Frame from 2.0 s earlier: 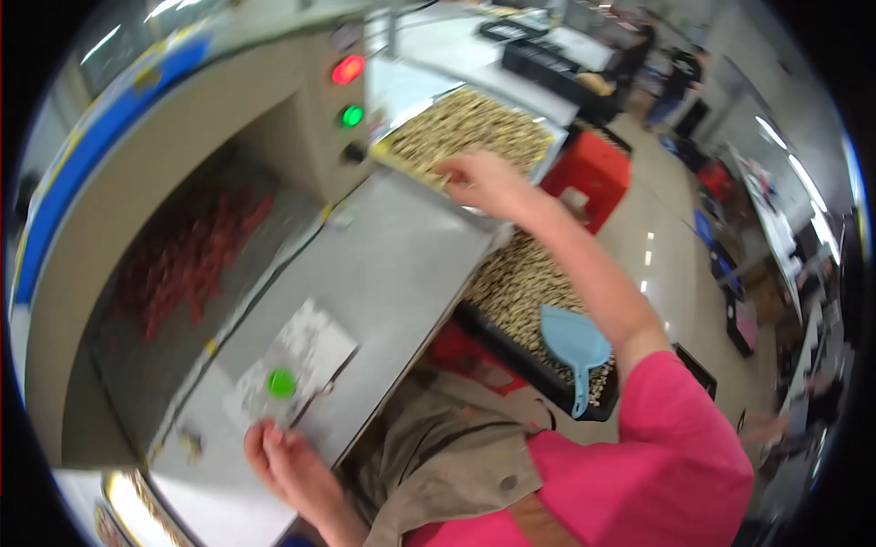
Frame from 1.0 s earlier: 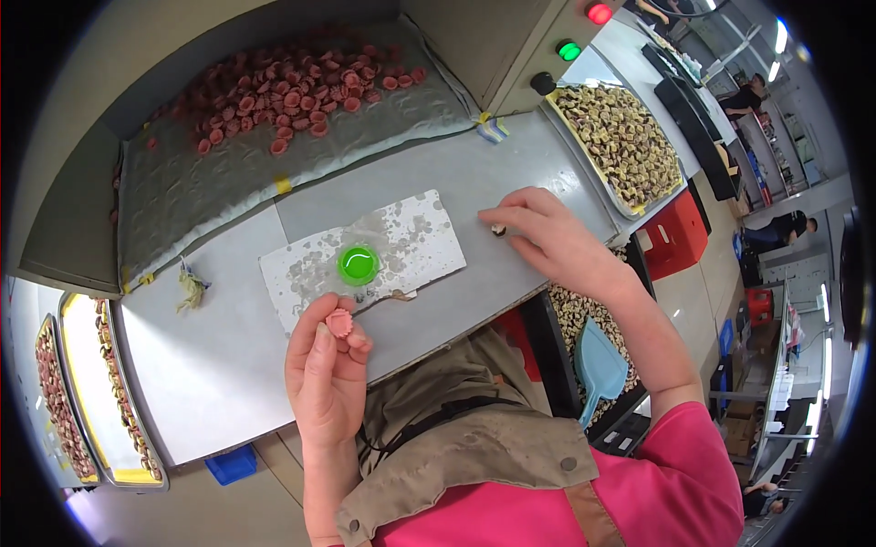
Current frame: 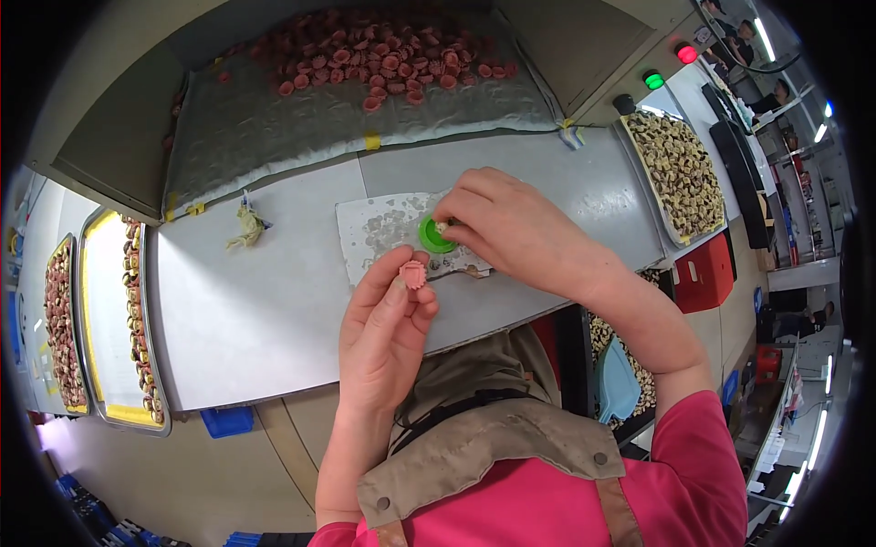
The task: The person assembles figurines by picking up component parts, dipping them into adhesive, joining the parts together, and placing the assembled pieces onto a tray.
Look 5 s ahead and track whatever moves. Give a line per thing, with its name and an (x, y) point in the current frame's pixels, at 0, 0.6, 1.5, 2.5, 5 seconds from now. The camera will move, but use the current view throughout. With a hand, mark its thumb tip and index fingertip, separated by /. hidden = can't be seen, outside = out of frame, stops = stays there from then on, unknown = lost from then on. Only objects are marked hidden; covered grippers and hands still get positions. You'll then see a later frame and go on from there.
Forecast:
pink fluted cup part: (412, 275) (417, 273) hidden (507, 299) hidden
cream and brown figurine head: (442, 226) (445, 234) (439, 278) (512, 306) hidden
left hand: (391, 281)/(403, 246) (396, 285)/(405, 250) (421, 297)/(419, 262) (525, 321)/(497, 262) (144, 231)/(149, 224)
right hand: (456, 233)/(451, 215) (461, 242)/(455, 224) (451, 293)/(451, 265) (499, 328)/(502, 295) (719, 222)/(720, 203)

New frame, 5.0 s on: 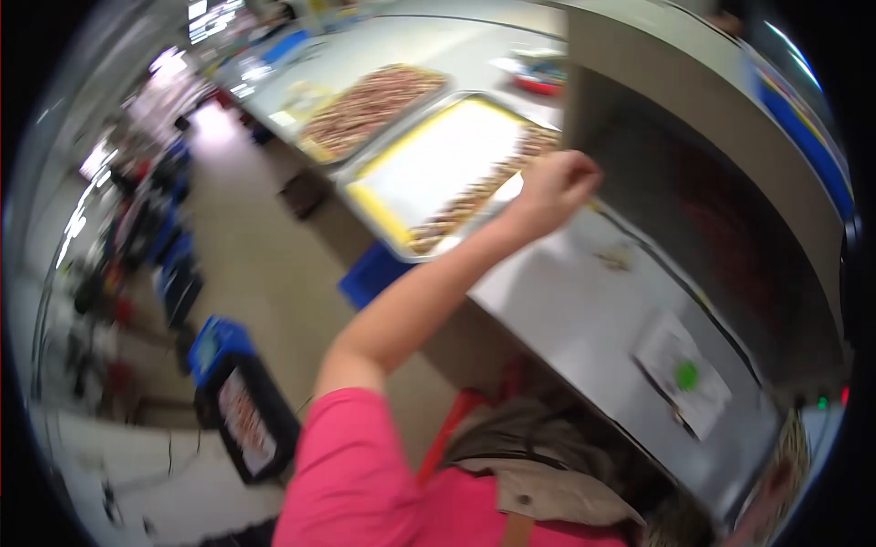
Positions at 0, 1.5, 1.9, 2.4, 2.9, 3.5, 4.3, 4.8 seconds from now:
pink fluted cup part: hidden (651, 337) (649, 335) (647, 332) (654, 340) (654, 337) (663, 362) (668, 378)
cream and brown figurine head: hidden (706, 392) (702, 359) (666, 330) (677, 339) (664, 339) (669, 365) (670, 384)
left hand: (588, 180)/(584, 179) (647, 327)/(656, 324) (642, 326)/(651, 321) (640, 325)/(650, 319) (648, 336)/(655, 327) (648, 343)/(653, 328) (653, 367)/(664, 354) (662, 383)/(671, 339)
right hand: (774, 460)/(783, 451) (709, 402)/(713, 387) (704, 368)/(708, 360) (672, 337)/(676, 331) (682, 347)/(680, 338) (663, 350)/(669, 339) (667, 378)/(682, 364) (660, 394)/(673, 372)

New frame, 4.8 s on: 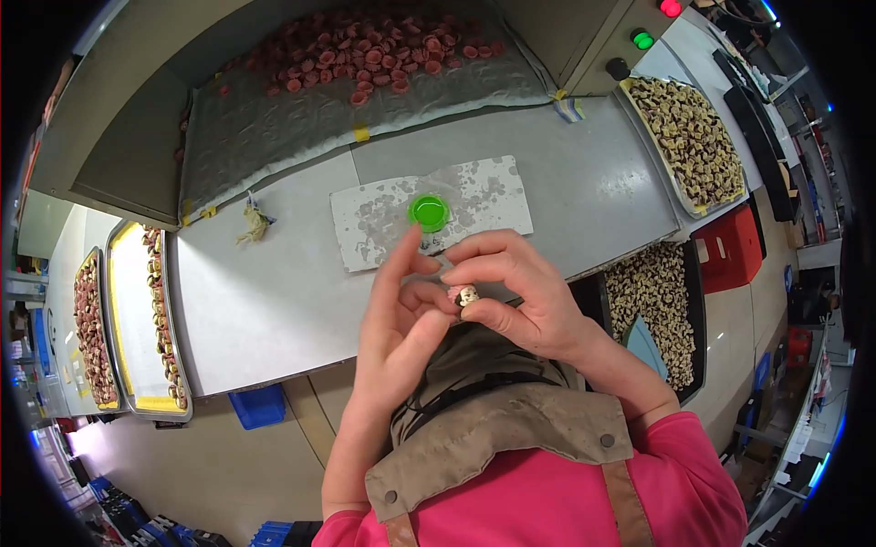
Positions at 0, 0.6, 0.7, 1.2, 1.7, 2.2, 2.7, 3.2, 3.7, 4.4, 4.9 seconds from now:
pink fluted cup part: (456, 294) (469, 281) (478, 275) hidden hidden hidden hidden hidden hidden hidden hidden
cream and brown figurine head: (467, 295) (476, 283) (481, 285) (472, 293) (464, 304) (376, 373) hidden hidden hidden hidden hidden
left hand: (452, 311)/(415, 235) (498, 307)/(468, 250) (483, 296)/(458, 248) (456, 288)/(456, 246) (446, 306)/(448, 252) (333, 377)/(339, 340) (161, 421)/(162, 423) (135, 363)/(128, 349) (299, 86)/(284, 82) (400, 273)/(402, 235) (378, 270)/(395, 242)
right hand: (462, 327)/(453, 280) (474, 300)/(471, 270) (480, 299)/(478, 267) (472, 316)/(467, 277) (461, 323)/(457, 291) (517, 343)/(499, 292) (723, 177)/(722, 159) (717, 183)/(716, 173) (687, 207)/(686, 190) (567, 227)/(558, 199) (558, 225)/(556, 209)

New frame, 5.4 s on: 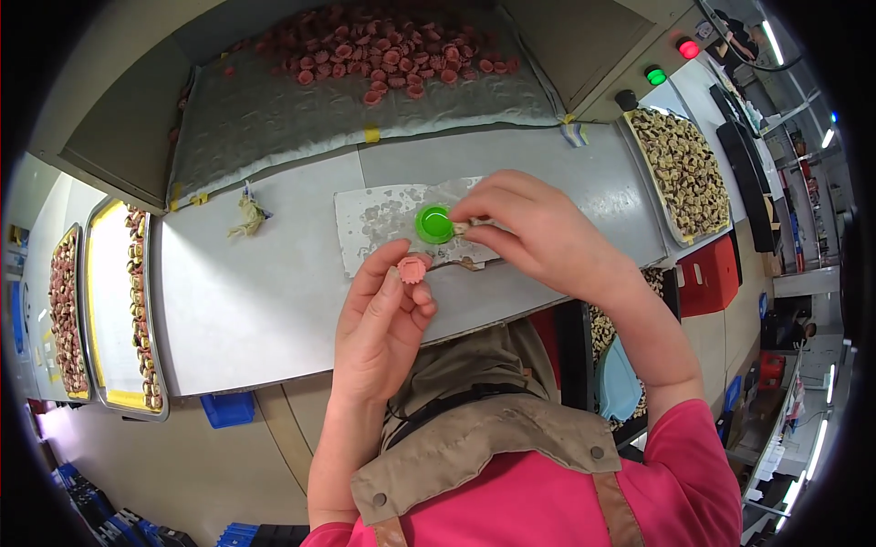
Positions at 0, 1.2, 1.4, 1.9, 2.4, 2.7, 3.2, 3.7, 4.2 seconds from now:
pink fluted cup part: (411, 269) (420, 267) (423, 262) (422, 264) (452, 270) (469, 273) (495, 278) hidden hidden
cream and brown figurine head: (461, 227) (450, 223) (451, 240) (432, 260) (450, 282) (476, 289) (503, 282) (513, 294) (518, 293)
left hand: (393, 276)/(400, 241) (408, 278)/(411, 246) (408, 274)/(414, 242) (421, 284)/(414, 252) (428, 293)/(432, 258) (456, 297)/(433, 234) (518, 304)/(491, 251) (502, 286)/(490, 255) (511, 290)/(497, 250)
right hand: (483, 226)/(472, 208) (472, 228)/(453, 212) (472, 244)/(453, 223) (444, 277)/(441, 250) (459, 295)/(465, 270) (471, 314)/(471, 270) (498, 299)/(495, 267) (516, 309)/(511, 270) (514, 309)/(522, 278)

